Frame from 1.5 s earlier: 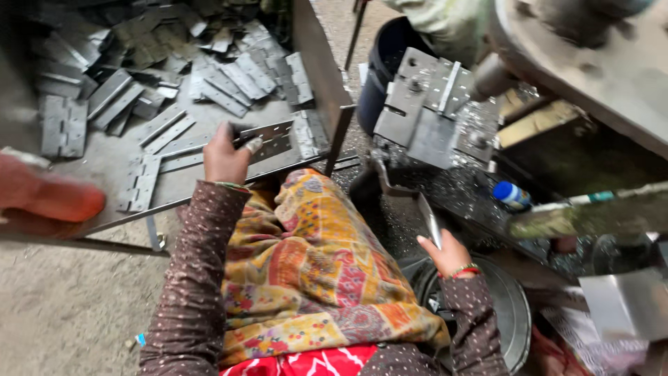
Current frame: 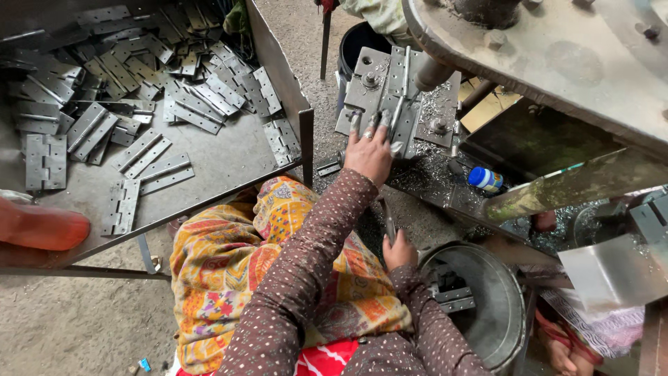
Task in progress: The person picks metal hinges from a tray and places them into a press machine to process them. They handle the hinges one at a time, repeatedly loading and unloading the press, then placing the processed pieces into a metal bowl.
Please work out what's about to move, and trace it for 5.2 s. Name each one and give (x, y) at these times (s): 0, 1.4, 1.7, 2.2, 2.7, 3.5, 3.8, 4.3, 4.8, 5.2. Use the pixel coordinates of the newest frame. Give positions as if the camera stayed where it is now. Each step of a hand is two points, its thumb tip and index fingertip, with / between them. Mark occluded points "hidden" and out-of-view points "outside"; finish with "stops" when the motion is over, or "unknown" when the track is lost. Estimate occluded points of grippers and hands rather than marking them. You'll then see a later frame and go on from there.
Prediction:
metal press lever handle: (389, 223) (391, 221) (404, 215) (392, 226) (412, 202) (406, 207) (404, 206) (392, 219) (389, 222) (401, 210)
steel butt hinge: (398, 122) (399, 83) (400, 78) (403, 81) (399, 145) (386, 126) (399, 117) (398, 113) (396, 102) (397, 91)
left hand: (388, 151)/(385, 147) (394, 127)/(390, 127) (395, 113)/(392, 115) (392, 114)/(389, 116) (388, 165)/(391, 148) (405, 156)/(378, 132) (401, 141)/(391, 127) (390, 139)/(384, 130) (387, 128)/(385, 116) (392, 124)/(387, 117)
right hand: (387, 235)/(398, 236) (384, 233)/(397, 236) (396, 229)/(414, 232) (387, 235)/(400, 239) (413, 207)/(428, 198) (412, 213)/(423, 207) (409, 215)/(423, 208) (384, 235)/(400, 227) (385, 233)/(400, 227) (392, 232)/(410, 229)

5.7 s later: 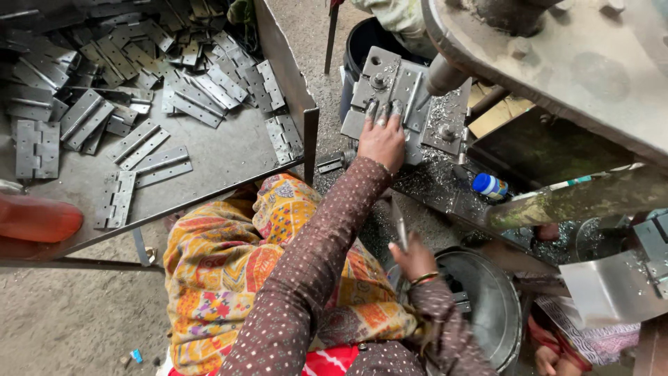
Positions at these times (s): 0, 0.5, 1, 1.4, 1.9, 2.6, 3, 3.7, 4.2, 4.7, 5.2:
metal press lever handle: (400, 228) (390, 230) (414, 223) (417, 219) (410, 218) (404, 220) (392, 228) (399, 225) (400, 226) (411, 221) (414, 221)
steel butt hinge: (411, 97) (410, 83) (417, 80) stops
steel butt hinge: (115, 200) (115, 200) (102, 209) (110, 190) (232, 130) (409, 125) (409, 125) (412, 109) (413, 111) (406, 145) (407, 154)
left hand: (396, 133)/(396, 123) (395, 133)/(395, 128) (158, 181)/(130, 169) (128, 201)/(127, 198) (233, 137)/(220, 113) (400, 147)/(395, 132) (397, 151)/(394, 138) (400, 140)/(393, 134) (401, 133)/(396, 127) (403, 176)/(399, 161) (410, 185)/(416, 166)
right hand: (393, 241)/(409, 237) (384, 243)/(396, 240) (402, 242)/(414, 246) (406, 238)/(416, 242) (400, 237)/(412, 240) (397, 239)/(408, 238) (386, 241)/(402, 237) (390, 241)/(402, 241) (392, 237)/(404, 239) (400, 234)/(418, 233) (400, 233)/(418, 233)

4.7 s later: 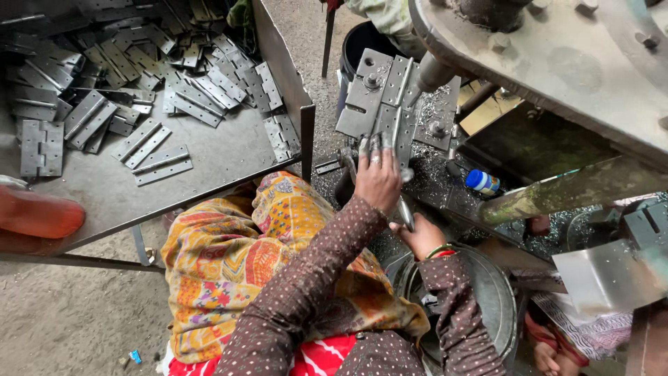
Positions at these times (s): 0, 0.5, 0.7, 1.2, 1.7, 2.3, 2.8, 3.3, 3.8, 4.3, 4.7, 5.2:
metal press lever handle: (405, 212) (407, 211) (410, 211) (406, 210) (393, 218) (392, 220) (407, 211) (404, 212) (399, 217) (402, 207) stops
steel butt hinge: (395, 132) (394, 140) (407, 127) (398, 124) (403, 96) (404, 88) (410, 86) (410, 77) (411, 75) (413, 152) (382, 108) (405, 113)
left hand: (395, 165)/(390, 151) (400, 172)/(406, 154) (421, 162)/(428, 142) (389, 158)/(391, 140) (392, 126)/(392, 118) (394, 121)/(396, 111) (404, 169)/(403, 150) (402, 107)/(396, 108) (398, 111)/(393, 115) (397, 162)/(400, 151) (405, 124)/(403, 106) (401, 146)/(394, 131)
right hand: (394, 225)/(412, 224) (393, 223)/(412, 223) (395, 222)/(411, 226) (395, 222)/(414, 224) (391, 230)/(402, 230) (387, 233)/(400, 236) (396, 228)/(412, 230) (395, 231)/(412, 235) (394, 232)/(409, 237) (408, 216)/(426, 207) (405, 217)/(420, 213) (398, 222)/(415, 217)

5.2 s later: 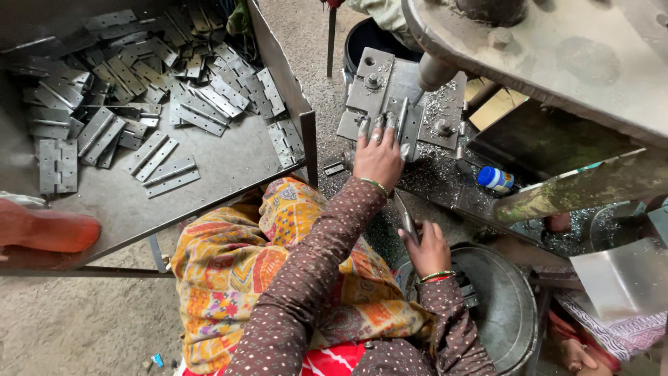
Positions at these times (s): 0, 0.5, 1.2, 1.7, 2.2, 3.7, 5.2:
steel butt hinge: (401, 123) (398, 128) (402, 112) (397, 105) (399, 90) (402, 81) (402, 81)
left hand: (398, 156)/(392, 140) (389, 151)/(385, 142) (390, 144)/(388, 134) (389, 139)/(386, 131) (392, 131)/(388, 128) (288, 148)/(286, 129) (184, 156)/(188, 148)
right hand: (400, 232)/(418, 226) (395, 240)/(410, 238) (399, 239)/(413, 242) (395, 241)/(405, 243) (390, 242)/(399, 244) (395, 242)/(406, 243) (406, 234)/(414, 238)

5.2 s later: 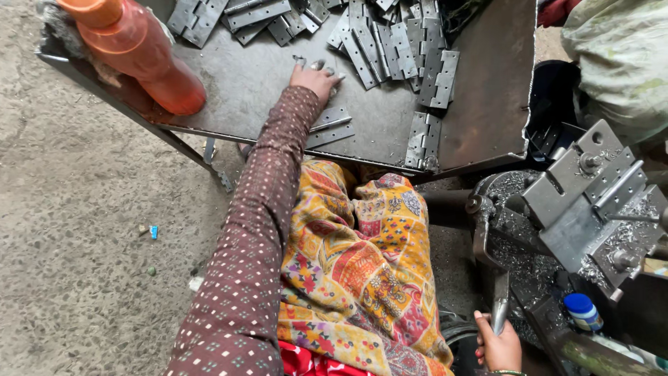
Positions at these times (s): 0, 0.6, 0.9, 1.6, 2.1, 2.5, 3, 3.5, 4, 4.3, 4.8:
metal press lever handle: (500, 303) (501, 303) (495, 297) (485, 299) (491, 304) (496, 310) (490, 305) (456, 289) stops
steel butt hinge: (311, 71) (281, 119) (322, 115) (583, 243) (588, 246) (591, 224) (587, 249) (594, 239) (598, 212) (601, 218) (619, 210)
left hand: (329, 83)/(337, 77) (288, 94)/(275, 79) (320, 94)/(313, 82) (550, 243)/(562, 204) (552, 263)/(585, 254) (542, 252)/(584, 243) (550, 272)/(557, 243) (556, 251)/(555, 234) (561, 228)/(561, 215) (553, 237)/(557, 224) (562, 233)/(562, 223)
right hand: (477, 312)/(478, 319) (478, 313)/(479, 319) (472, 311)/(475, 315) (466, 311)/(476, 322) (475, 312)/(486, 317) (480, 313)/(487, 324) (474, 311)/(484, 318) (446, 296)/(453, 302) (452, 299)/(459, 308) (449, 302)/(453, 309) (445, 297)/(451, 305)

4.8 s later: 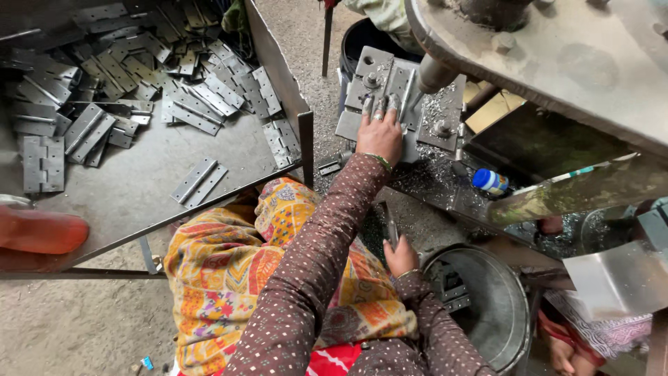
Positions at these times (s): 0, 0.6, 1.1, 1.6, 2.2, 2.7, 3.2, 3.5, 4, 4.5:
metal press lever handle: (391, 228) (391, 225) (404, 215) (405, 213) (404, 212) (392, 224) (387, 228) (399, 226) (393, 229) (386, 232)
steel butt hinge: (404, 95) (410, 79) (400, 149) (378, 120) (401, 125) (402, 122) (397, 108) (399, 111) (403, 99) (404, 85)
left hand: (392, 136)/(391, 129) (394, 118)/(394, 115) (390, 173)/(390, 157) (413, 129)/(409, 121) (399, 151)/(393, 134) (395, 149)/(389, 135) (390, 134)/(387, 123) (394, 137)/(389, 126) (392, 132)/(390, 129) (390, 119)/(388, 121)
right hand: (382, 240)/(395, 243) (385, 238)/(396, 240) (410, 223)/(425, 218) (409, 225)/(422, 221) (407, 226)/(419, 223) (383, 243)/(403, 232) (383, 240)/(397, 239) (390, 243)/(407, 245) (385, 243)/(400, 241) (383, 242)/(394, 243)

